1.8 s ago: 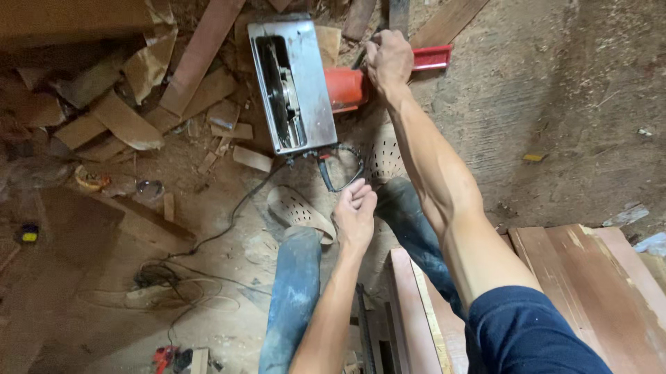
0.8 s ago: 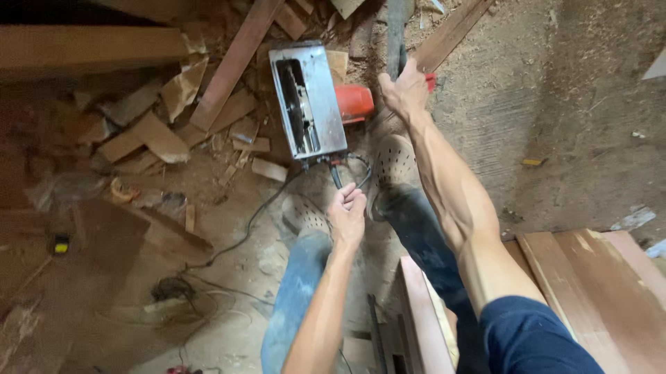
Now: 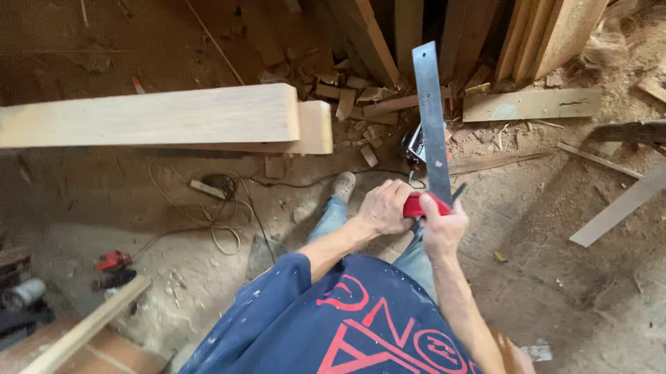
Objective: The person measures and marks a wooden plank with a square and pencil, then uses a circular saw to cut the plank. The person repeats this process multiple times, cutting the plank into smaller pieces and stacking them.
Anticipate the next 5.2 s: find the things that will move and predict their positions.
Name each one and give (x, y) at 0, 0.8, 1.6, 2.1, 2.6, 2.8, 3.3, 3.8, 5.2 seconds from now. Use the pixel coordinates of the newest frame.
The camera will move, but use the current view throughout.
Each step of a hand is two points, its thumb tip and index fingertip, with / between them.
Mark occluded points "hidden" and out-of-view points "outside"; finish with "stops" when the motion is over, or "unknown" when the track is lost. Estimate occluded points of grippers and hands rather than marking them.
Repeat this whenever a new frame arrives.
try square with red handle: (435, 151) (325, 144) (330, 143) (336, 139) (349, 62) (352, 90) (322, 111) (327, 104) (332, 118)
dark pencil: (456, 195) (357, 194) (342, 174) (360, 171) (460, 190) (450, 207) (383, 194) (361, 177) (346, 164)
long pale wooden plank: (146, 117) (115, 127) (239, 129) stops
left hand: (416, 219)/(418, 192) (248, 139)/(258, 92) (303, 180)/(312, 133) (321, 178)/(329, 157) (302, 50)/(304, 45) (323, 46)/(328, 48) (318, 106)/(329, 102) (323, 106)/(333, 101) (325, 103)/(326, 97)
right hand: (427, 199)/(431, 199) (325, 192)/(335, 181) (321, 170)/(329, 167) (316, 175)/(332, 165) (477, 180)/(449, 170) (469, 198)/(446, 185) (383, 174)/(379, 169) (352, 150)/(357, 147) (338, 140)/(343, 138)

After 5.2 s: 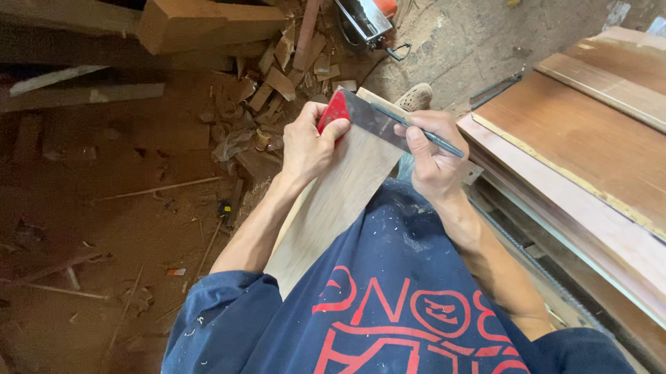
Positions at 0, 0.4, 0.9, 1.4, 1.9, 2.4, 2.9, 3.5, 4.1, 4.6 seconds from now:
try square with red handle: (379, 123) (380, 118) (481, 10) outside outside stops
dark pencil: (418, 130) (508, 147) (511, 6) (428, 7) (416, 6) (405, 6) stops
red and silver circular saw: (366, 19) (366, 19) (366, 19) (366, 19) (366, 19) (368, 12) outside (546, 108) (498, 186) (500, 179)
long pale wooden plank: (325, 208) (325, 208) (325, 208) (325, 208) (325, 208) (325, 208) (325, 208) (302, 303) (294, 316) (322, 255)
left hand: (344, 121)/(332, 115) (344, 118)/(332, 111) (486, 111)/(474, 83) (446, 38)/(433, 43) (392, 60)/(385, 64) (388, 101)/(380, 105) (448, 75)/(443, 76) (360, 148)/(312, 149) (355, 177)/(305, 150) (353, 168)/(307, 149)
right hand: (414, 130)/(413, 123) (504, 140)/(499, 142) (495, 11)/(502, 23) (431, 7)/(438, 4) (405, 55)/(398, 52) (362, 57)/(358, 53) (458, 6)/outside (535, 153)/(538, 132) (467, 251)/(459, 230) (468, 251)/(452, 225)

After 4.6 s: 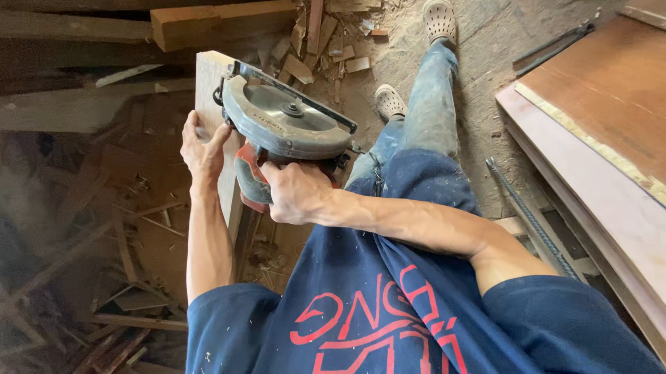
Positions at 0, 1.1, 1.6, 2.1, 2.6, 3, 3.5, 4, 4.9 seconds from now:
red and silver circular saw: (283, 127) (278, 124) (280, 125) (277, 122) (271, 118) (267, 114) (263, 111) (256, 108) (244, 102)
long pale wooden plank: (227, 203) (202, 231) (199, 233) (199, 237) (197, 235) (197, 237) (198, 239) (198, 243) (198, 248)
left hand: (231, 127)/(194, 111) (231, 126)/(197, 115) (231, 125)/(197, 114) (228, 127)/(199, 115) (226, 124)/(200, 115) (222, 122)/(202, 115) (220, 122)/(203, 116) (216, 120)/(203, 117) (205, 115)/(203, 116)
right hand: (277, 199)/(269, 174) (280, 199)/(273, 176) (282, 198)/(274, 176) (279, 196)/(272, 176) (274, 193)/(267, 173) (270, 189)/(261, 169) (267, 189)/(259, 167) (260, 187)/(255, 167) (249, 180)/(242, 160)

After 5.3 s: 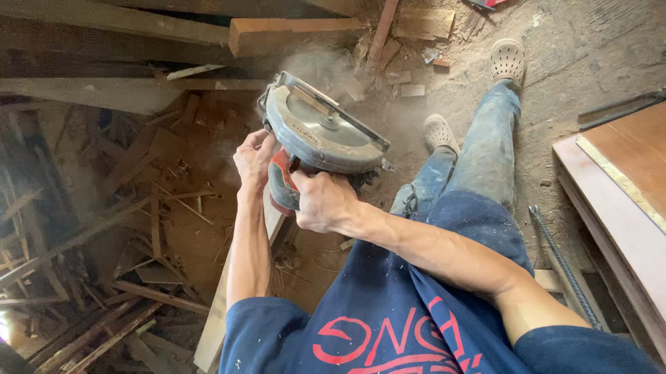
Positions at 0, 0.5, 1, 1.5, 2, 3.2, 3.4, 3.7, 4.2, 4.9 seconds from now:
red and silver circular saw: (317, 135) (314, 131) (313, 132) (310, 130) (303, 125) (295, 124) (293, 122) (297, 122) (286, 113) (276, 111)
long pale wooden plank: (260, 229) (265, 225) (264, 225) (264, 225) (265, 224) (268, 222) (269, 220) (269, 220) (270, 216) (238, 268)
left hand: (274, 135)/(267, 132) (275, 135)/(267, 132) (271, 132)/(268, 132) (270, 133)/(266, 132) (265, 130)/(266, 133) (264, 130)/(266, 133) (263, 129)/(266, 137) (263, 126)/(266, 134) (259, 131)/(264, 139) (253, 118)/(262, 131)
right hand: (302, 206)/(300, 186) (297, 199)/(295, 184) (296, 194)/(294, 183) (287, 197)/(287, 180) (286, 189)/(285, 178) (255, 188)/(271, 167) (252, 188)/(273, 170) (278, 188)/(282, 172) (271, 179)/(274, 163) (260, 179)/(261, 155)

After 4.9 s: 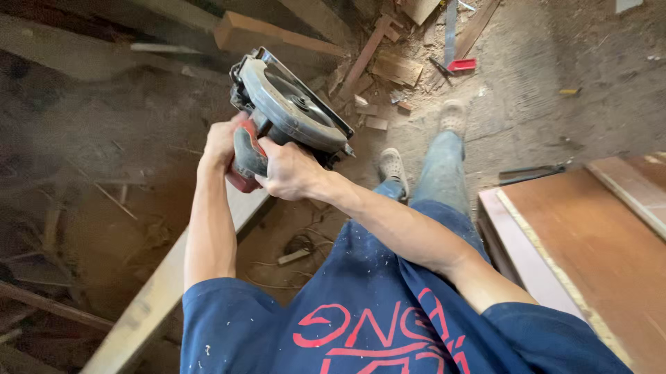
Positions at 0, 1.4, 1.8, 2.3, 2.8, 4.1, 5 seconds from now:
red and silver circular saw: (286, 114) (434, 51) (420, 58) (416, 69) stops
long pale wooden plank: (177, 270) (257, 235) (257, 235) (257, 235) (232, 226) (261, 267) (263, 274)
left hand: (244, 114)/(248, 128) (418, 109)/(411, 107) (426, 105)/(419, 107) (426, 111)/(422, 113) (319, 165)/(326, 157) (387, 320)/(370, 353) (276, 340)/(254, 360)
right hand: (255, 177)/(260, 154) (424, 82)/(425, 83) (422, 90)/(422, 89) (416, 120)/(416, 118) (315, 96)/(313, 75) (332, 314)/(340, 305) (184, 315)/(194, 310)

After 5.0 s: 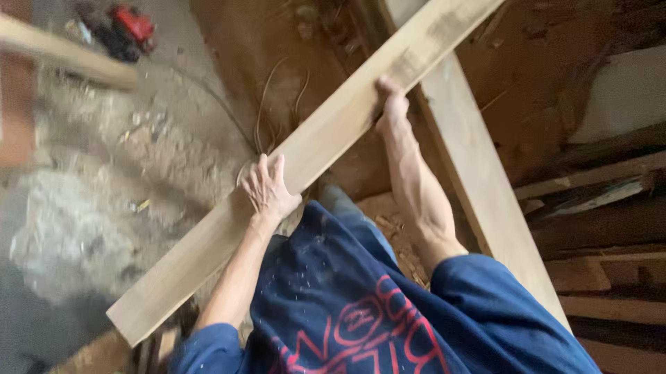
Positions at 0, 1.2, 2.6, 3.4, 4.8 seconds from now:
long pale wooden plank: (328, 135) (331, 67) outside hidden hidden
left hand: (299, 197)/(280, 153) (265, 100)/(264, 35) (34, 118)/(29, 131) (259, 121)/(264, 109) (425, 323)/(429, 316)
right hand: (382, 78)/(376, 88) (294, 74)/(291, 72) outside (352, 195)/(347, 193) (414, 309)/(411, 311)

